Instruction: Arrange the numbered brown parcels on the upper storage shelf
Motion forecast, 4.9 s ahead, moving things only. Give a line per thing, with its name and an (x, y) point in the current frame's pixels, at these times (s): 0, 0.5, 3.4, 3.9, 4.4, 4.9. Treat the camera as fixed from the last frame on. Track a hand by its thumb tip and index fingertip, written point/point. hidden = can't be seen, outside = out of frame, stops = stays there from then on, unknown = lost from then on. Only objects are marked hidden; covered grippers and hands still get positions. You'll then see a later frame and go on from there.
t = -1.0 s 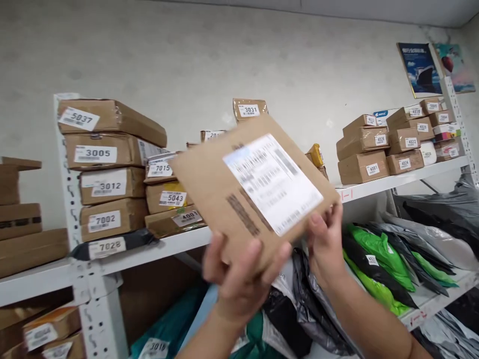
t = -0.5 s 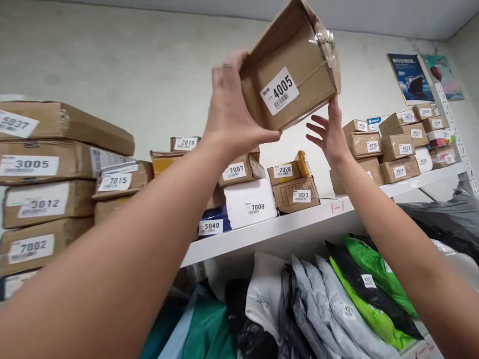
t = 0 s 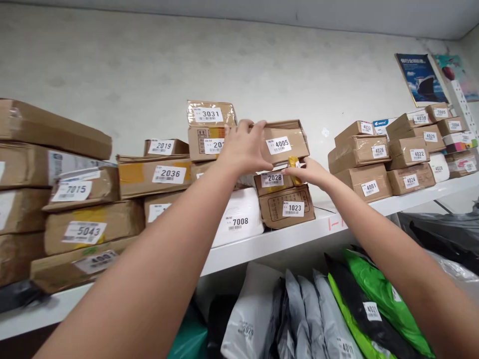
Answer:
flat brown box 4005: (277, 144) (275, 147) (315, 136) stops
small yellow parcel 2031: (296, 170) (299, 171) (311, 161) stops
brown box with red-printed tape 5001: (464, 164) (464, 164) hidden (427, 167) stops
colorful box 5003: (460, 142) (460, 142) hidden (421, 142) (422, 142) (426, 141)
small brown box 5004: (451, 126) (451, 126) hidden (414, 126) stops
small brown box 5005: (439, 113) (439, 113) hidden (404, 112) stops
brown box 4001: (364, 185) (364, 185) (350, 181) (328, 185) (335, 183) (334, 183)
taped brown box 4026: (362, 153) (362, 153) (354, 147) (331, 150) (336, 148) (333, 146)
small brown box 4032: (358, 131) (358, 131) (357, 125) (330, 126) stops
brown box 4024: (410, 178) (410, 178) (393, 176) (384, 179) (388, 177) (391, 174)
brown box 4022: (409, 153) (409, 153) (389, 150) (371, 152) stops
white parcel 4028: (439, 167) (439, 167) (429, 163) (405, 169) (401, 169) (396, 169)
brown box 4029: (428, 138) (428, 138) (421, 136) (396, 139) (392, 138) (390, 138)
small brown box 4030: (413, 121) (413, 121) (414, 117) (389, 117) stops
left hand: (271, 166)/(263, 122) (262, 166)/(259, 125) (352, 175)/(325, 174) (331, 177)/(300, 180) (358, 173)/(319, 174) (362, 175)/(335, 172)
right hand: (283, 170)/(289, 161) (289, 161)/(298, 166) unknown

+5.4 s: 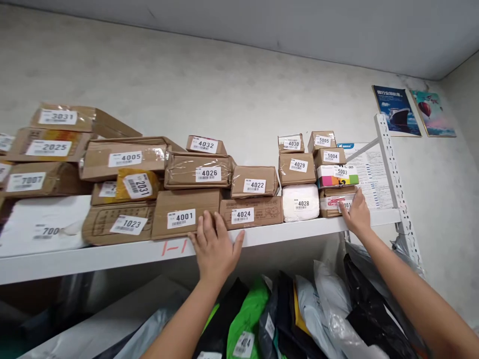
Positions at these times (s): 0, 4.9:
right hand: (341, 201)/(359, 187) (318, 153)/(337, 144)

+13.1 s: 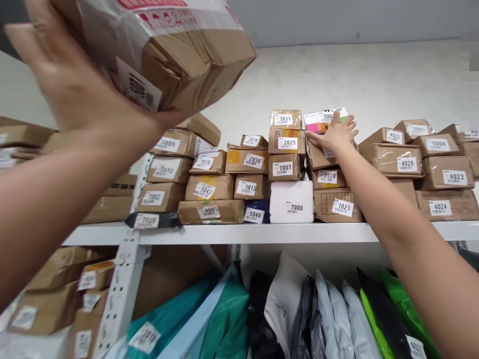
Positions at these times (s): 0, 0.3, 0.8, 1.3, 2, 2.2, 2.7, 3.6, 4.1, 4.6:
brown box with red-printed tape 5001: hidden hidden hidden (143, 62) (248, 124) (251, 123) (251, 129) (242, 128) stops
small flat brown box 2019: (254, 142) (254, 142) (263, 142) (211, 143) (208, 140) stops
right hand: (307, 131)/(337, 112) (251, 122)/(261, 108) (247, 145)/(261, 141) (180, 137)/(207, 141) (275, 258)/(280, 263) (297, 262)/(302, 271) (299, 278)/(302, 292) (349, 290)/(350, 304) outside outside

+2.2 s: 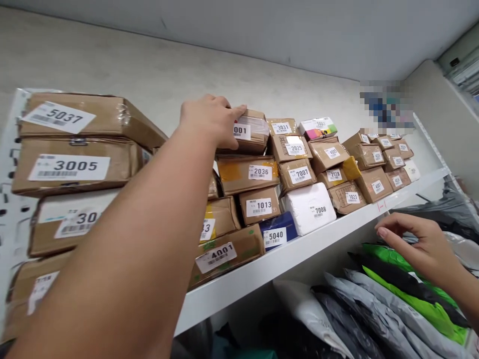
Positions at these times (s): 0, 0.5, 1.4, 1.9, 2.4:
brown box with red-printed tape 5001: (243, 132) (241, 139) (229, 137) stops
left hand: (241, 142)/(244, 106) (258, 150)/(247, 118) (302, 167)/(293, 151) (332, 162)/(320, 152) (323, 155)/(312, 154)
right hand: (379, 231)/(380, 239) (386, 241)/(389, 253) (403, 239)/(405, 249) (422, 161)/(420, 159) (399, 163)/(399, 167)

